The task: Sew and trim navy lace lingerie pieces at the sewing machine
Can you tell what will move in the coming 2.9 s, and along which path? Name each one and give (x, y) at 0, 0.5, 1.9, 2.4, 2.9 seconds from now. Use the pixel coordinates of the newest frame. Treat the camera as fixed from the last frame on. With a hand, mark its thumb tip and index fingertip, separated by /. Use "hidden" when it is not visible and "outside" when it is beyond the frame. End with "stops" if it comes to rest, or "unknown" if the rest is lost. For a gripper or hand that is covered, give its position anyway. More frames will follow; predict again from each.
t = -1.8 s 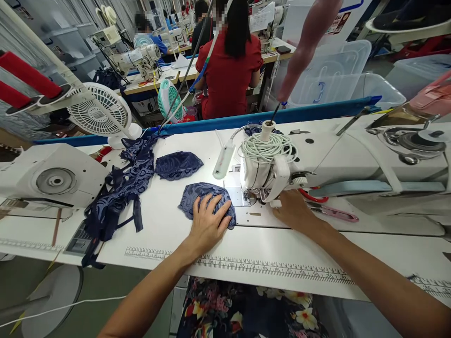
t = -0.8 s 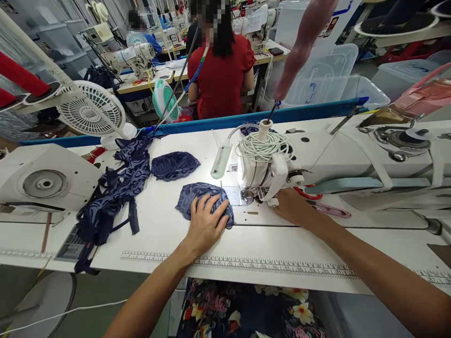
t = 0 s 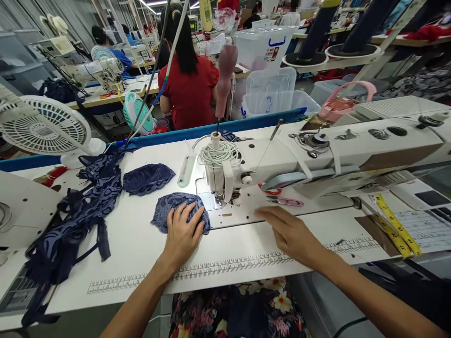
black cable: (352, 324) (352, 324) (352, 324) (352, 324) outside
right hand: (279, 225)/(254, 215) (319, 261)/(290, 233) unknown

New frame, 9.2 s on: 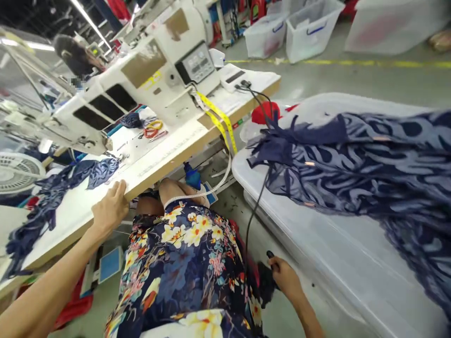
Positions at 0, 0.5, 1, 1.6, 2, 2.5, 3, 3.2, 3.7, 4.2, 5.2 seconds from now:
navy lace bra: hidden hidden (28, 204) (69, 184) (85, 186) (104, 183) (105, 184) (106, 183) (82, 178) (75, 180) (78, 181)
left hand: (129, 197)/(127, 181) (119, 199)/(121, 181) (16, 194)/(41, 188) (43, 202)/(52, 201) (62, 205)/(66, 198) (106, 196)/(109, 184) (105, 190)/(107, 183) (105, 189)/(107, 183) (76, 179)/(77, 178) (73, 180)/(76, 182) (84, 182)/(88, 185)

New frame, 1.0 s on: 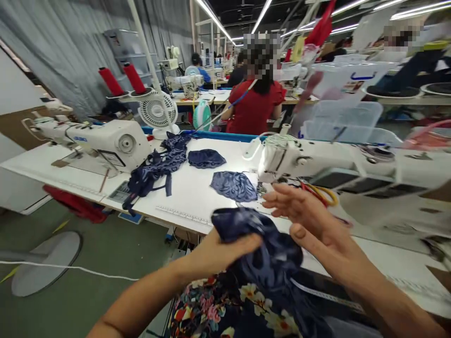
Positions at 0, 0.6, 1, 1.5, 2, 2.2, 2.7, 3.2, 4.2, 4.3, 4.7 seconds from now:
navy lace bra: (264, 258) (242, 204) (242, 210) (253, 217) (249, 215) (251, 216) (253, 206) (253, 209) stops
left hand: (262, 236)/(265, 230) (194, 183)/(195, 184) (211, 209)/(215, 200) (250, 238)/(250, 217) (247, 224)/(246, 211) (246, 221)/(246, 211) (243, 198)/(247, 200) (247, 203)/(247, 207) (248, 210)/(250, 215) stops
right hand: (285, 226)/(271, 190) (297, 223)/(288, 198) (264, 233)/(253, 219) (265, 220)/(256, 213) (258, 213)/(252, 210) (258, 206)/(253, 204) (262, 218)/(256, 217) (261, 208)/(257, 206) (264, 205)/(259, 202) (263, 205)/(257, 203) (263, 205)/(259, 209)

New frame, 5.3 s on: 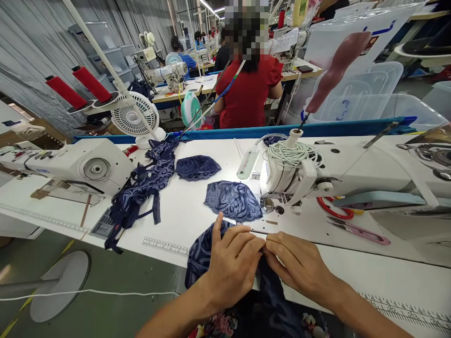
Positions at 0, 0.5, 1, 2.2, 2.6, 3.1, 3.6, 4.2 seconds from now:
pink thread snips: (359, 232) (359, 232) (359, 232) (281, 256) (283, 256) (280, 258) (284, 255) (283, 260)
left hand: (256, 252)/(262, 246) (261, 271)/(263, 275) (262, 248)/(249, 257) (265, 242)/(268, 238) (267, 244)/(268, 240) (266, 245)/(267, 250) (264, 244)/(264, 244) (266, 249)/(267, 249)
right hand: (270, 249)/(264, 250) (272, 250)/(267, 252) (277, 250)/(271, 251) (272, 255)/(280, 262) (271, 254)/(281, 263) (268, 256)/(283, 270) (278, 259)/(285, 265) (273, 261)/(286, 274)

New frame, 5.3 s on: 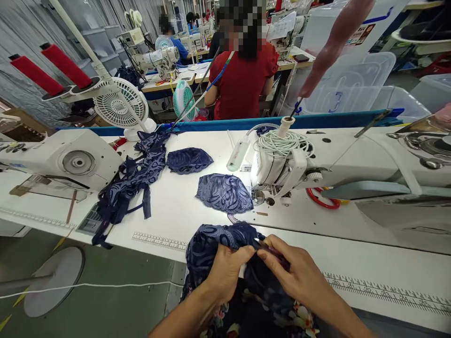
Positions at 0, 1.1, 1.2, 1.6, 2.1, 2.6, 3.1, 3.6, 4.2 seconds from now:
navy lace bra: (247, 261) (246, 268) (244, 267) (245, 269) stops
pink thread snips: (271, 250) (282, 250) (277, 253) (270, 260) (273, 266) (285, 257) (274, 270) (275, 247) (280, 265)
left hand: (257, 249)/(255, 246) (254, 246)/(250, 244) (253, 245)/(249, 246) (252, 247)/(247, 248) (257, 254)/(253, 253) (257, 257)/(256, 254) (259, 257)/(255, 258) (262, 255)/(265, 246) (257, 255)/(259, 261)
right hand: (263, 248)/(276, 260) (267, 250)/(270, 253) (269, 256)/(269, 254) (264, 260)/(267, 262) (262, 262)/(266, 269) (271, 257)/(277, 264) (272, 263)/(269, 266) (261, 249)/(274, 261) (269, 262)/(271, 268)

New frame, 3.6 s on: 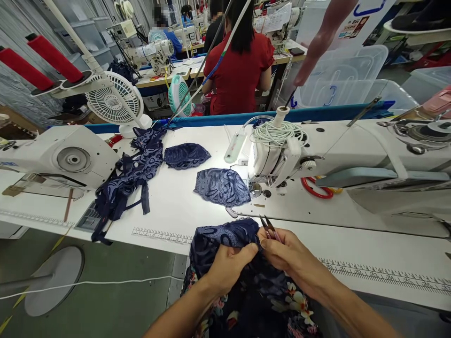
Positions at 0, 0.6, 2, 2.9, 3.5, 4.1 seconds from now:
navy lace bra: (243, 258) (245, 258) (249, 274) (218, 260) (237, 269) (242, 274)
navy lace cup piece: (222, 186) (222, 186) (222, 186) (198, 162) (202, 166) (202, 166)
pink thread snips: (272, 234) (277, 250) (272, 244) (206, 184) (317, 218) (317, 218)
left hand: (260, 242)/(262, 234) (255, 242)/(257, 248) (243, 252)/(246, 247) (224, 220)/(224, 225) (242, 224)/(242, 223) (239, 237)/(238, 240)
right hand: (259, 237)/(271, 248) (266, 248)/(269, 254) (254, 240)/(267, 251) (213, 187)/(204, 183) (281, 223)/(274, 214) (246, 234)/(247, 239)

